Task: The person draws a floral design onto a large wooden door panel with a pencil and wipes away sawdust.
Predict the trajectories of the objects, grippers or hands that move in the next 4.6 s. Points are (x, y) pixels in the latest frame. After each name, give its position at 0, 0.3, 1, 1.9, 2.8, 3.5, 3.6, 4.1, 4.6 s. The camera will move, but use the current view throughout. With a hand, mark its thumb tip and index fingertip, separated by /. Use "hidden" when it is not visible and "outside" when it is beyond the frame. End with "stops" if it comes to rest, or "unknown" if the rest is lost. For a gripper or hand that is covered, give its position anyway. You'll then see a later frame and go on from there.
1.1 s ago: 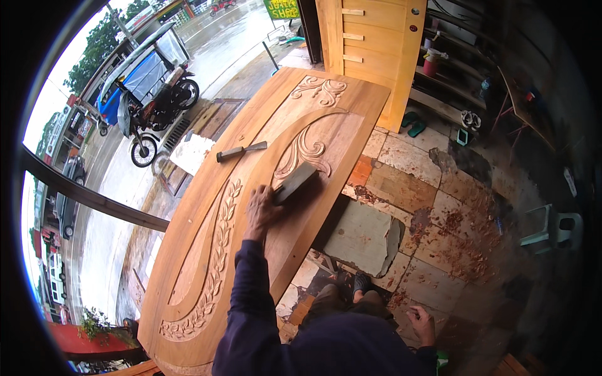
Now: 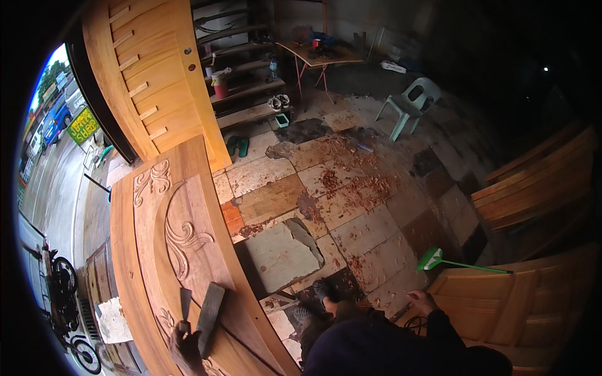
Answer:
dark rectangular wooden block: (210, 316) (207, 310) (218, 246) (377, 118) (352, 74) (345, 58) (345, 58) hidden hidden
flat wood chisel: (185, 315) (195, 318) (219, 258) (326, 114) (300, 50) (301, 52) hidden hidden hidden
left hand: (192, 334)/(179, 324) (208, 339)/(195, 334) (241, 285)/(231, 288) (331, 121)/(327, 130) (303, 53)/(300, 52) (306, 52)/(302, 52) (307, 51)/(304, 49) (300, 66)/(293, 62) (340, 129)/(341, 136)
right hand: (408, 296)/(408, 296) (404, 291)/(405, 294) (381, 218)/(375, 210) (378, 118)/(375, 122) (353, 73)/(353, 77) (345, 61)/(349, 60) (345, 62)/(350, 59) (336, 48)/(338, 45) (303, 67)/(297, 65)

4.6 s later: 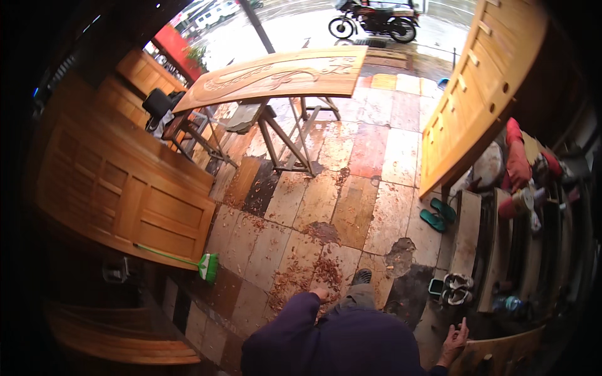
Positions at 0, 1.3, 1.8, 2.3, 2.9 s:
left hand: (330, 300)/(326, 296) (328, 92)/(322, 85) (327, 93)/(317, 87) (329, 73)/(318, 70) (317, 77)/(307, 80)
right hand: (454, 327)/(466, 318) (367, 64)/(361, 71) outside/(338, 4) (411, 57)/(411, 60) (381, 53)/(382, 55)

